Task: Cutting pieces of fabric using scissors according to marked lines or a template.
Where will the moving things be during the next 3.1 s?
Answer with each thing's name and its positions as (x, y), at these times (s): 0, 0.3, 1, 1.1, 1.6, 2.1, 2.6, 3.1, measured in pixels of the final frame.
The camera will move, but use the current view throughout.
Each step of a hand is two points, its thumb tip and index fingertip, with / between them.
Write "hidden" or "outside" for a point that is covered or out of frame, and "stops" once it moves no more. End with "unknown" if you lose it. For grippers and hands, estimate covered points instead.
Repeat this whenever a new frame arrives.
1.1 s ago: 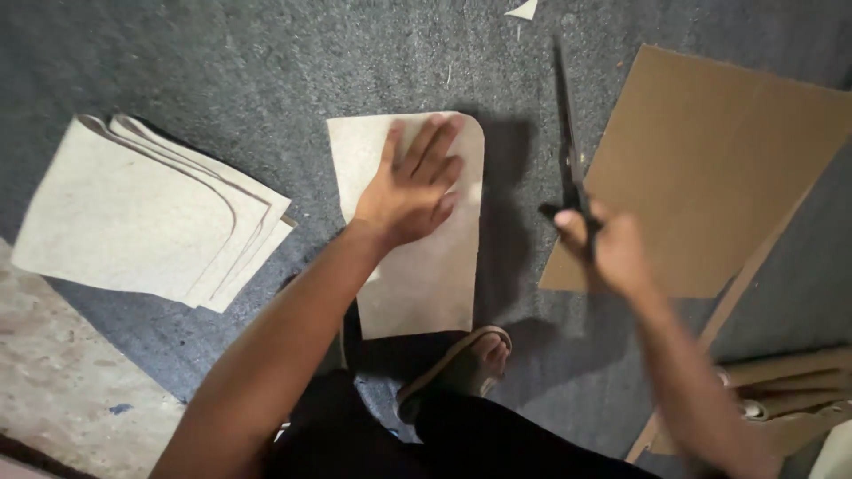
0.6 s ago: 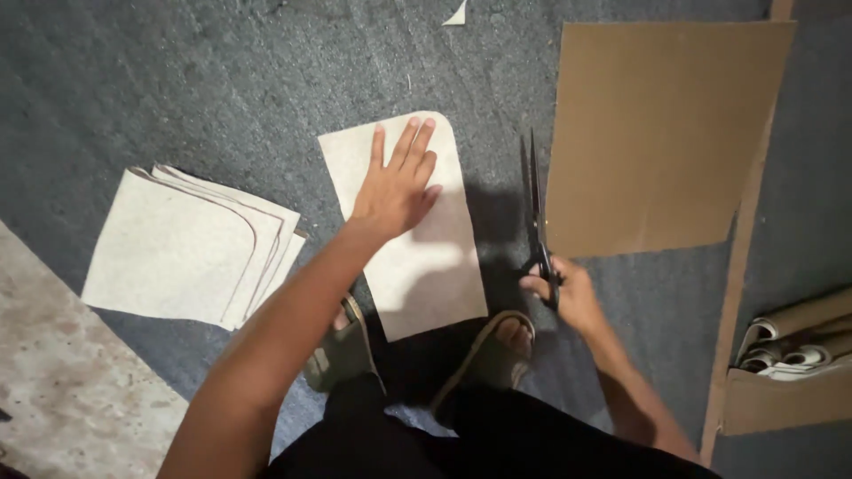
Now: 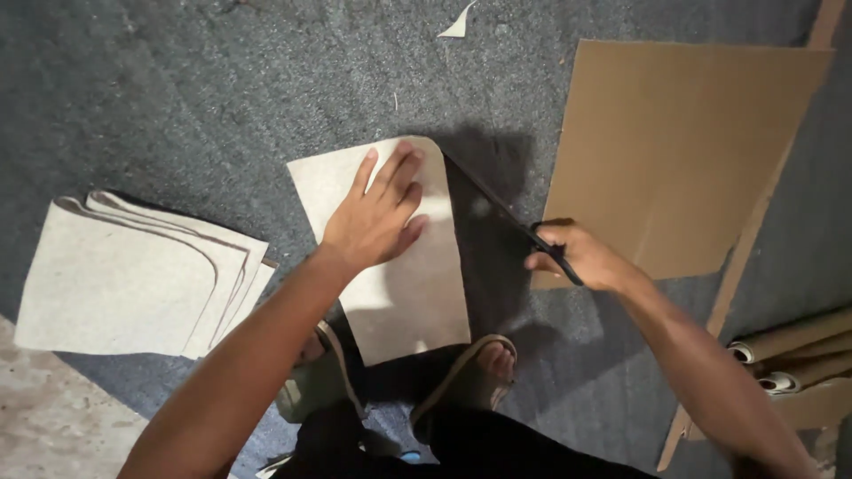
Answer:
large black scissors: (522, 226) (524, 213) (524, 191) (525, 189) (532, 176) (530, 176) (528, 183) (521, 179)
right hand: (529, 263)/(540, 263) (533, 252)/(556, 239) (547, 231)/(561, 228) (547, 229)/(551, 221) (559, 220)/(580, 213) (553, 221)/(574, 208) (544, 224)/(559, 217) (538, 223)/(556, 208)

